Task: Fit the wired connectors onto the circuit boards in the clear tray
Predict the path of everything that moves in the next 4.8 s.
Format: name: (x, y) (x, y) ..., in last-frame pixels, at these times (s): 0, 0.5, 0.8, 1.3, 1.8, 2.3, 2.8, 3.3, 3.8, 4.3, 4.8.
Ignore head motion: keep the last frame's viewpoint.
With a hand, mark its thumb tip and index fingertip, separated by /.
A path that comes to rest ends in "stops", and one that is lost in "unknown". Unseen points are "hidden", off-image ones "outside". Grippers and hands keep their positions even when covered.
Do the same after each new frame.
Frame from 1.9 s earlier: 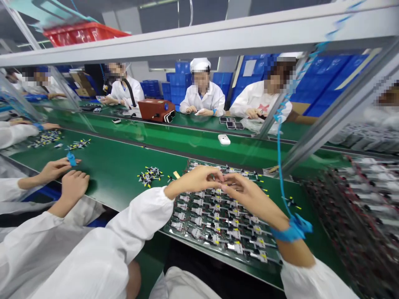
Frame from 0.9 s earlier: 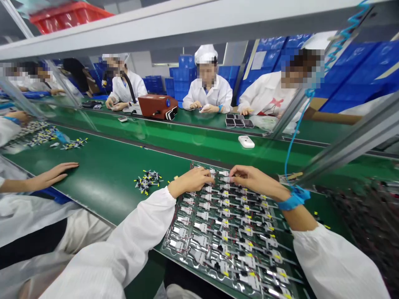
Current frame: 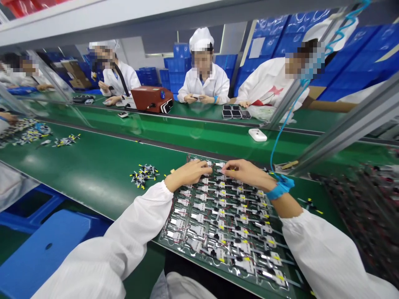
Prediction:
black wired connector with yellow tab: (221, 169) (215, 170) (216, 168) (212, 170) (209, 171) (207, 171) (206, 171) (206, 171) (206, 171) (205, 171) (213, 170)
left hand: (199, 172)/(208, 174) (204, 173)/(209, 172) (202, 173)/(210, 175) (202, 173)/(208, 174) (207, 174)/(209, 171) stops
right hand: (223, 172)/(222, 175) (218, 171)/(217, 174) (220, 170)/(217, 172) (217, 171)/(213, 172) (213, 172)/(211, 173) (212, 172)/(210, 173) (211, 171)/(210, 173) (212, 171)/(211, 173) (212, 171)/(211, 174) (211, 172)/(210, 174) (226, 169)/(224, 167)

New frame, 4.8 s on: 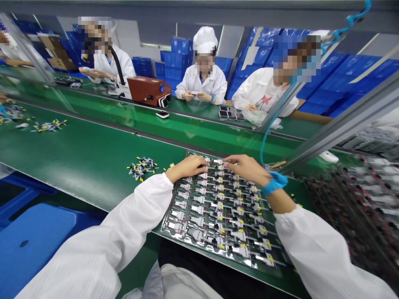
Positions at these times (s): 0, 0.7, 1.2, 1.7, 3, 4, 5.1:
black wired connector with yellow tab: hidden hidden (169, 171) (235, 161) (243, 158) (216, 163) (210, 163)
left hand: (207, 171)/(208, 169) (166, 171)/(170, 167) (166, 171)/(170, 170) (224, 168)/(217, 167) (198, 164)/(209, 166) (206, 167)/(206, 166) (206, 166)/(206, 164)
right hand: (225, 165)/(223, 164) (277, 174)/(275, 174) (278, 176)/(274, 175) (236, 169)/(232, 167) (237, 157)/(230, 158) (215, 163)/(214, 164) (212, 164)/(208, 166)

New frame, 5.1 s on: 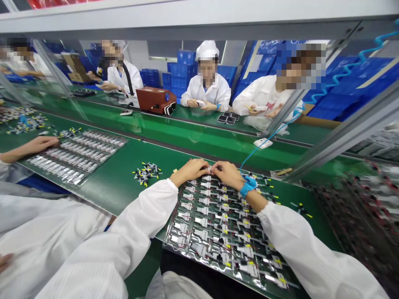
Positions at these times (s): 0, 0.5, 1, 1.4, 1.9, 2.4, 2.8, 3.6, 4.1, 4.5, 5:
black wired connector with yellow tab: hidden hidden hidden hidden hidden hidden hidden (163, 165) (170, 159) (205, 157) (217, 164)
left hand: (210, 172)/(209, 169) (211, 172)/(209, 170) (211, 172)/(209, 170) (210, 172)/(210, 170) (210, 174)/(212, 169) (159, 174)/(165, 170) (157, 168)/(162, 167) (162, 163)/(167, 159) (169, 153)/(168, 154) (200, 150)/(195, 152) (216, 161)/(213, 162)
right hand: (215, 169)/(211, 172) (214, 170)/(212, 173) (214, 171)/(212, 173) (214, 171)/(213, 173) (226, 172)/(224, 164) (284, 177)/(281, 178) (282, 178)/(279, 179) (282, 179)/(280, 179) (282, 179)/(280, 180) (259, 170)/(255, 162) (221, 166)/(218, 165)

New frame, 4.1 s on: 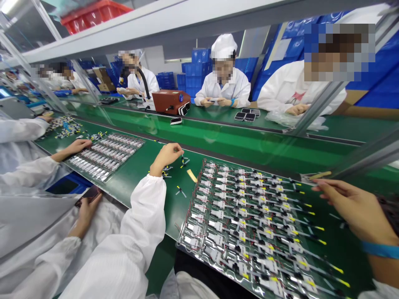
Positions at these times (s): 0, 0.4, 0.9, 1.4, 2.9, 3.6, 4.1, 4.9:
black wired connector with yellow tab: (184, 159) (219, 157) (233, 164) (265, 157) (230, 162) (230, 163) (229, 163) hidden
left hand: (182, 152)/(182, 154) (214, 150)/(209, 152) (231, 161)/(228, 162) (224, 174)/(228, 174) (225, 166)/(228, 160) (226, 167)/(227, 163) (226, 167)/(227, 164) (205, 162)/(209, 154)
right hand: (316, 183)/(313, 184) (284, 172)/(279, 162) (237, 166)/(234, 165) (264, 158)/(262, 160) (232, 165)/(229, 166) (231, 165)/(230, 167) (229, 165)/(229, 167) (251, 161)/(249, 159)

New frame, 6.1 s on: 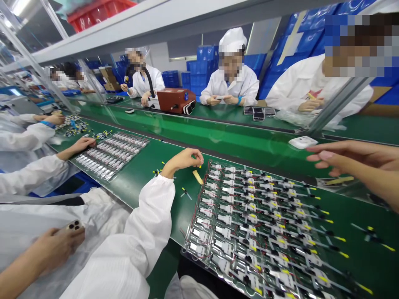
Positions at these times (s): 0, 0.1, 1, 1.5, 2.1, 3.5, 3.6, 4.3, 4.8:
black wired connector with yellow tab: (199, 165) (208, 163) (239, 165) (231, 161) (226, 163) (226, 161) (226, 160) (219, 162) (219, 162)
left hand: (203, 164)/(203, 163) (211, 161)/(208, 161) (212, 164)/(222, 169) (214, 165)/(222, 166) (215, 165)/(219, 163) (213, 166)/(219, 168) (213, 165)/(219, 168) (216, 166)/(219, 162) (216, 167)/(218, 163)

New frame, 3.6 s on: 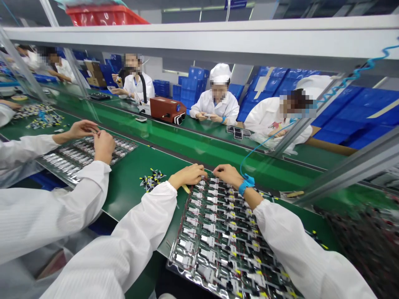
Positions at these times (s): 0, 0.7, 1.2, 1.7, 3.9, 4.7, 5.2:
black wired connector with yellow tab: hidden hidden hidden hidden (184, 163) (226, 183) (232, 183)
left hand: (201, 176)/(205, 179) (203, 177)/(206, 173) (203, 178)/(205, 174) (203, 178)/(205, 175) (182, 162)/(184, 166) (206, 178)/(209, 181) (199, 179)/(205, 183)
right hand: (216, 174)/(213, 175) (208, 174)/(206, 176) (208, 174)/(206, 176) (208, 175)/(206, 177) (278, 178)/(270, 176) (227, 184)/(224, 186) (233, 183)/(232, 188)

